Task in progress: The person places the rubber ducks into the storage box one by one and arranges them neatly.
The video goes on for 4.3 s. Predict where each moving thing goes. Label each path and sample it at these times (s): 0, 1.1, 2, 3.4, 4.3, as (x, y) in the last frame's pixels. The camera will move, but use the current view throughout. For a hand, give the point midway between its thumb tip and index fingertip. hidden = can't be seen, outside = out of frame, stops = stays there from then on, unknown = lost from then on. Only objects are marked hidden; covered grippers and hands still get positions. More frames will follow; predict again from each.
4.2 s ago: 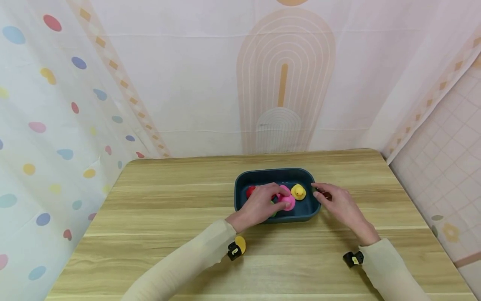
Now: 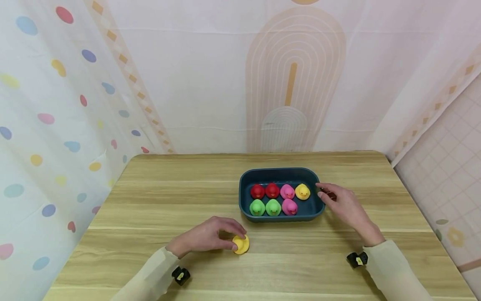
yellow rubber duck: (240, 244) (245, 245) (255, 243) (289, 224) (301, 208)
left hand: (231, 243) (237, 244) (246, 241) (279, 223) (290, 205)

